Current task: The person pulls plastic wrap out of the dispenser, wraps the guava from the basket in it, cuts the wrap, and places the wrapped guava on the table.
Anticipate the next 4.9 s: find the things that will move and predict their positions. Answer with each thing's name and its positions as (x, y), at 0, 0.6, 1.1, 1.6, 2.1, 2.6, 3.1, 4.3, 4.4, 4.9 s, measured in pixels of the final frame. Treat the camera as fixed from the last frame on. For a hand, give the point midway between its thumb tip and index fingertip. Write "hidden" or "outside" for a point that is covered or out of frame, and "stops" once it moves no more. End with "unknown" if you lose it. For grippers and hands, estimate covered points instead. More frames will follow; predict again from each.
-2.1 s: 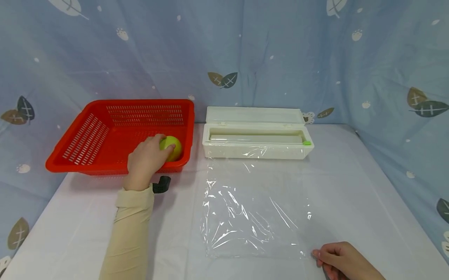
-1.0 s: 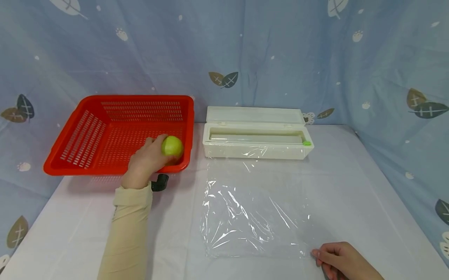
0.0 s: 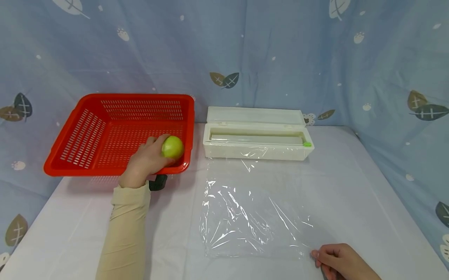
green guava: (171, 148) (171, 140) (170, 135) (172, 128) (178, 127) (209, 136) (246, 163) (262, 192) stops
left hand: (168, 147) (167, 139) (165, 133) (168, 125) (175, 125) (207, 136) (245, 164) (262, 194) stops

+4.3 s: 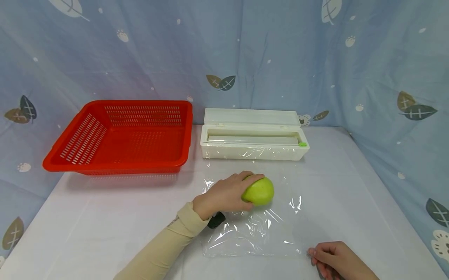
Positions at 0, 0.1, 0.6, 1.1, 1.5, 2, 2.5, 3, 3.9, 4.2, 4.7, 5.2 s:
green guava: (258, 191) (258, 192) (259, 191) (258, 191) (257, 191) (257, 192) (256, 191) (256, 191) (250, 192) stops
clear plastic wrap sheet: (255, 210) (254, 210) (255, 210) (252, 209) (247, 208) (248, 202) (250, 199) (249, 200) (244, 201) (244, 201) (241, 201) (241, 198)
left hand: (258, 193) (258, 193) (258, 193) (257, 193) (257, 193) (256, 193) (253, 187) (251, 184) (245, 182) (243, 183) (227, 200) (220, 249)
right hand: (313, 262) (313, 262) (318, 261) (300, 230) (271, 197) (258, 183) (254, 178) (252, 178) (244, 181) stops

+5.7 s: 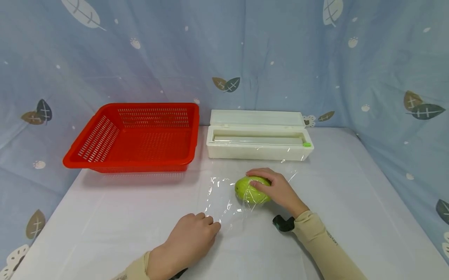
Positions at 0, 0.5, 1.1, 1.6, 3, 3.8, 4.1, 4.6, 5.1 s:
clear plastic wrap sheet: (243, 195) (246, 192) (254, 186) (254, 184) (254, 183) (253, 181) stops
left hand: (210, 236) (211, 214) (243, 175) (251, 169) (238, 183) (238, 178) (238, 178) (249, 175) (252, 185)
right hand: (248, 180) (249, 180) (248, 179) (249, 180) (248, 178) (249, 175) (250, 173) (252, 173) (255, 168)

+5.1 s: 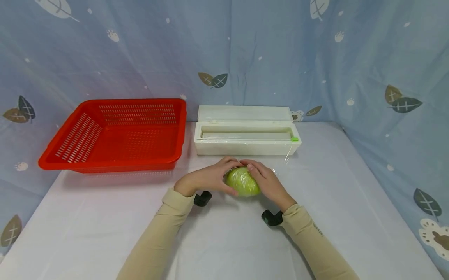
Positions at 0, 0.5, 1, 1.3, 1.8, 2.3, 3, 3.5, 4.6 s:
clear plastic wrap sheet: (243, 177) (246, 177) (246, 175) (245, 175) (246, 175) (246, 173) (250, 172) (251, 171) (245, 174)
right hand: (244, 165) (245, 163) (248, 179) (243, 187) (248, 182) (249, 183) (265, 188) (264, 170) (241, 182)

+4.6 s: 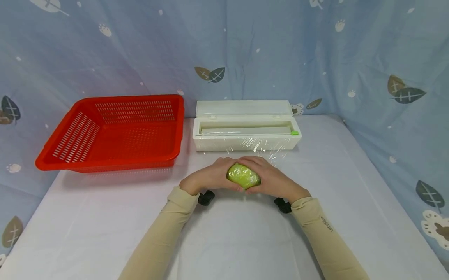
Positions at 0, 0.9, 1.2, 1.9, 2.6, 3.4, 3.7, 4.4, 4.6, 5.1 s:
clear plastic wrap sheet: (245, 170) (247, 166) (246, 166) (247, 161) stops
small green slide cutter: (295, 133) (295, 133) (295, 133) (294, 133) (294, 133) (290, 133) (287, 133) (286, 134) (285, 135) (282, 135)
left hand: (243, 179) (249, 172) (248, 171) (244, 170) stops
right hand: (240, 179) (243, 168) (243, 169) (290, 133) (294, 133) (291, 135) (290, 135) (288, 136) (287, 137) (283, 138)

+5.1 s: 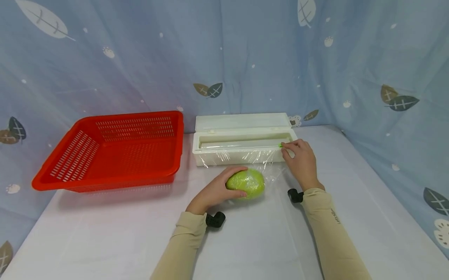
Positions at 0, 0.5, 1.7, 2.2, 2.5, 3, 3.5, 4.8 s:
small green slide cutter: (281, 145) (280, 145) (276, 146) (274, 145) (273, 145) (270, 146) (268, 145) (261, 146)
right hand: (283, 148) (281, 148) (277, 149) (275, 149) (274, 149) (272, 150) (269, 150) (262, 152)

